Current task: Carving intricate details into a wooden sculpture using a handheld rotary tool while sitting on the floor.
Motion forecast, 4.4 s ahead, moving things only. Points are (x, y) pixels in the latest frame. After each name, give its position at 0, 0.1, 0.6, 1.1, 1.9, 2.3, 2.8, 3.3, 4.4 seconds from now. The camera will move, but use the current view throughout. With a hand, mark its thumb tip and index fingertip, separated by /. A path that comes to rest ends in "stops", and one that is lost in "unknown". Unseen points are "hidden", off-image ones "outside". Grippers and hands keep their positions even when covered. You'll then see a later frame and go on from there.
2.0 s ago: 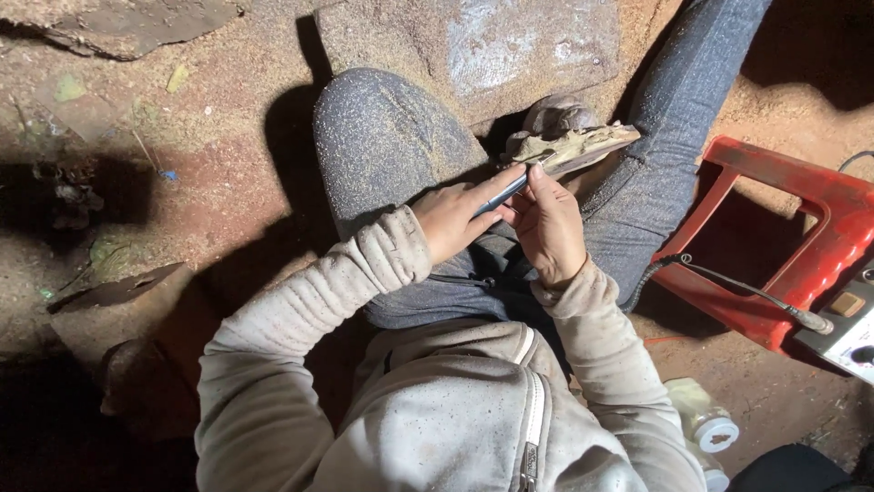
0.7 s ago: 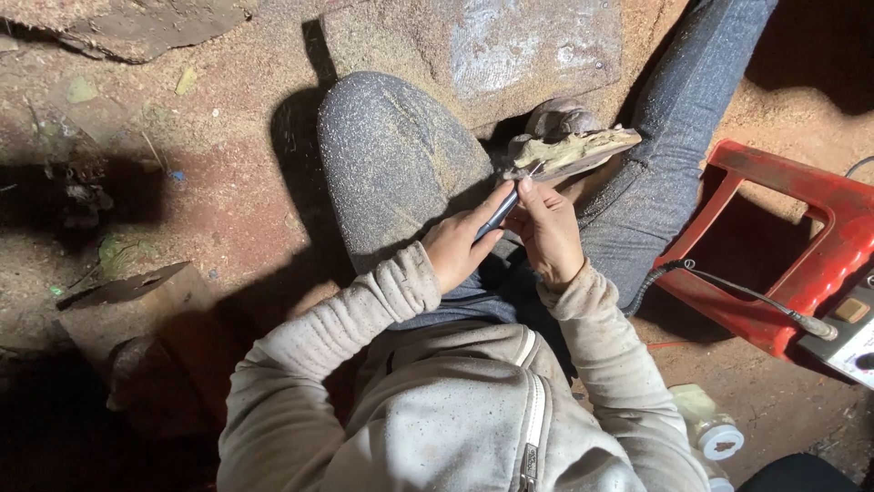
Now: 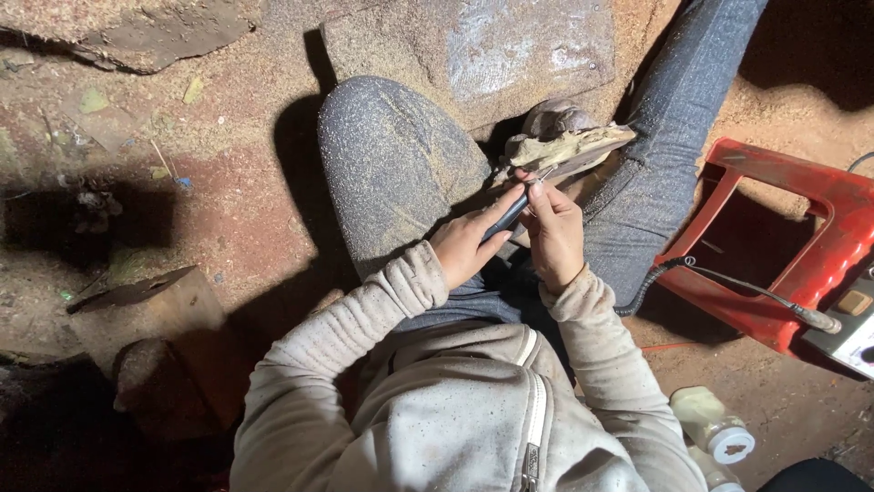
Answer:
black handheld rotary tool: (507, 216) (507, 217) (501, 218) (498, 219) (505, 217) (498, 217) (492, 218) (497, 216) (517, 236)
left hand: (507, 236)/(520, 190) (506, 236)/(518, 189) (498, 236)/(511, 191) (493, 239)/(505, 193) (503, 236)/(517, 192) (497, 237)/(510, 190) (490, 237)/(500, 188) (492, 235)/(507, 188) (522, 264)/(501, 230)
right hand: (535, 189)/(524, 176) (533, 187)/(523, 174) (526, 190)/(517, 176) (519, 190)/(513, 177) (531, 187)/(517, 180) (521, 187)/(509, 181) (510, 186)/(503, 177) (519, 186)/(509, 175) (517, 202)/(522, 207)

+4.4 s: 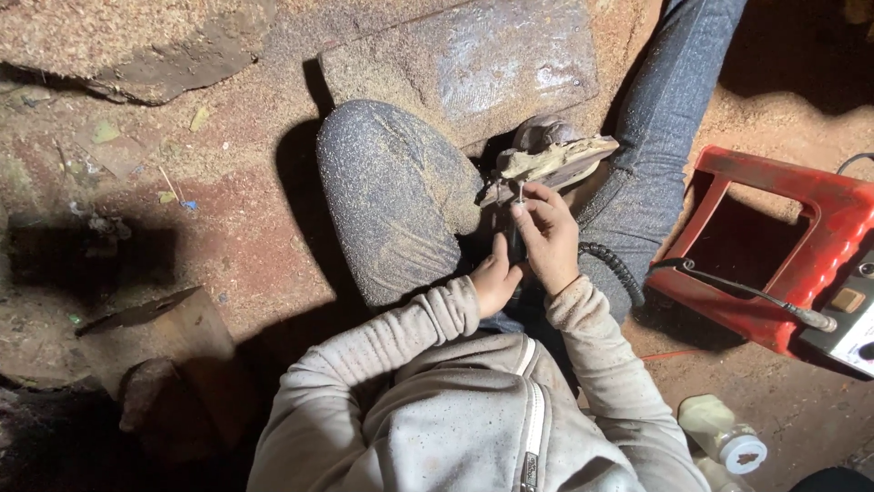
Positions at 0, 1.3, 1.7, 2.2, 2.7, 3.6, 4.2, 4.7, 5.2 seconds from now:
black handheld rotary tool: (515, 243) (518, 239) (560, 293) (578, 335) (582, 353) (561, 324) (523, 238) (513, 210) (509, 203)
carved wooden sculpture: (550, 156) (550, 156) (550, 156) (564, 183) (601, 171) (534, 69) (511, 75) stops
left hand: (523, 272)/(501, 239) (533, 268)/(505, 238) (539, 254)/(537, 261) (546, 190)/(564, 147) (560, 202)/(593, 186) (501, 121)/(523, 99) (528, 255)/(506, 209) (524, 226)/(514, 173) (512, 220)/(505, 168)
right hand: (512, 210)/(517, 215) (512, 206)/(513, 212) (589, 245)/(562, 262) (618, 289)/(588, 302) (627, 311)/(595, 318) (604, 277)/(575, 288) (535, 189)/(518, 208) (523, 160)/(509, 177) (522, 152)/(510, 176)

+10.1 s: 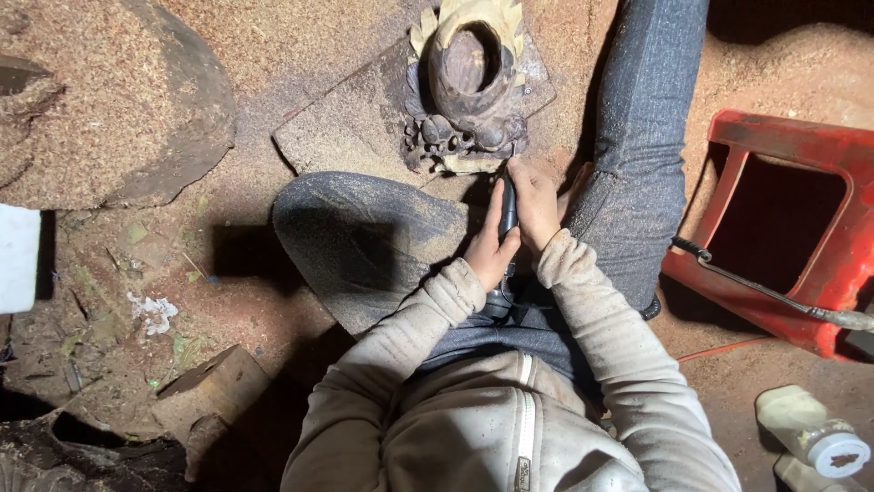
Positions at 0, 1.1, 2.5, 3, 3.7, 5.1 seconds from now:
black handheld rotary tool: (508, 209) (526, 186) (526, 185) (522, 187) (522, 187) (534, 192)
left hand: (526, 229)/(507, 179) (542, 207)/(516, 158) (539, 209)/(513, 161) (537, 209)/(510, 163) (537, 203)/(508, 157) (550, 214)/(525, 165)
right hand: (507, 161)/(501, 189) (521, 136)/(525, 161) (519, 138)/(525, 162) (515, 137)/(521, 160) (514, 138)/(521, 161) (533, 139)/(532, 160)

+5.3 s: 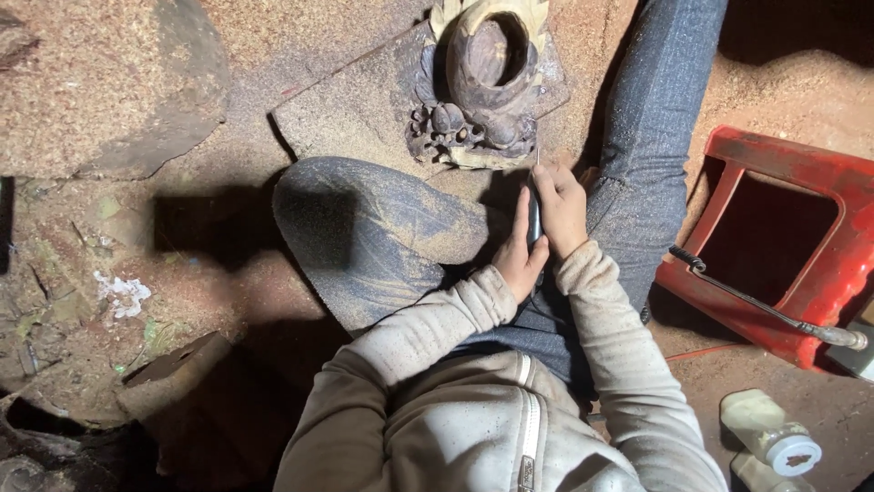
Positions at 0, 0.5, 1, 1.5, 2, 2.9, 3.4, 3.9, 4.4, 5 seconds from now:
black handheld rotary tool: (535, 219) (518, 257) (513, 265) (506, 234) (505, 233) (517, 221) (530, 205) (529, 198) (531, 193) (536, 193)
left hand: (548, 243)/(528, 192) (534, 279)/(512, 234) (526, 284)/(501, 236) (515, 240)/(491, 204) (510, 242)/(487, 210) (539, 243)/(510, 218) (559, 235)/(558, 217) (557, 225)/(547, 197) (564, 223)/(564, 207) (569, 219)/(558, 195)
right hand: (537, 170)/(532, 186) (513, 221)/(511, 242) (505, 226)/(507, 248) (497, 187)/(503, 210) (489, 191)/(502, 210) (483, 204)/(507, 208) (492, 202)/(515, 199) (488, 198)/(512, 188) (493, 198)/(518, 191) (495, 196)/(522, 190)

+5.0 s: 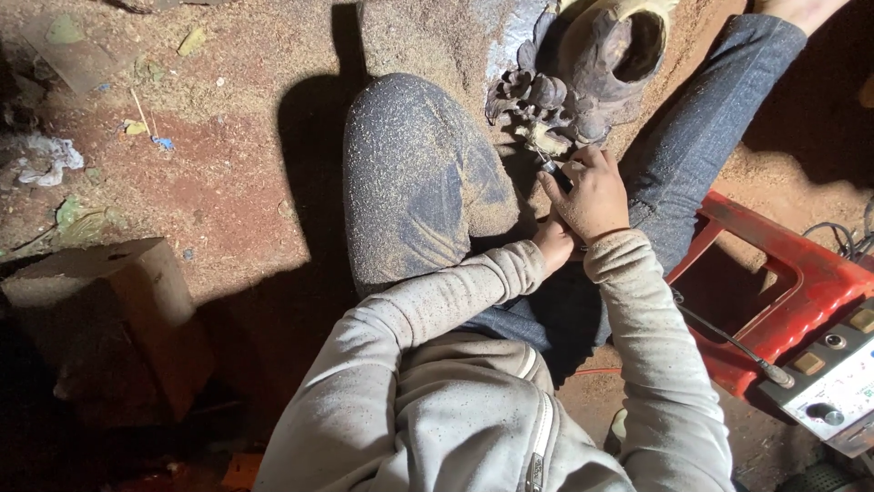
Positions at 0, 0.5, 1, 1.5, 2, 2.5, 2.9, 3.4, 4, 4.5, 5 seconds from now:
black handheld rotary tool: (567, 190) (569, 192) (572, 192) (570, 193) (568, 190) (570, 188) (572, 205) (599, 272) (574, 332) (562, 292) (612, 302)
carved wooden sculpture: (584, 75) (584, 75) (584, 75) (584, 75) (584, 75) (584, 75) (584, 75) (584, 75) (559, 150) (581, 154) (580, 213)
left hand: (578, 225)/(570, 201) (580, 228)/(574, 205) (579, 231)/(579, 229) (576, 232)/(579, 222) (580, 223)/(576, 217) (578, 227)/(579, 218) (579, 233)/(575, 214) (583, 167)/(603, 139) (543, 208)/(589, 191) (554, 219)/(622, 219) (546, 200)/(548, 154)
right hand: (543, 175)/(568, 180) (546, 176)/(568, 180) (547, 179)/(571, 183) (545, 178)/(567, 182) (543, 173)/(563, 176) (546, 174)/(567, 180) (556, 177)/(571, 194) (643, 228)/(609, 242) (608, 295)/(576, 302) (599, 261)/(571, 271) (852, 150)/(784, 119)

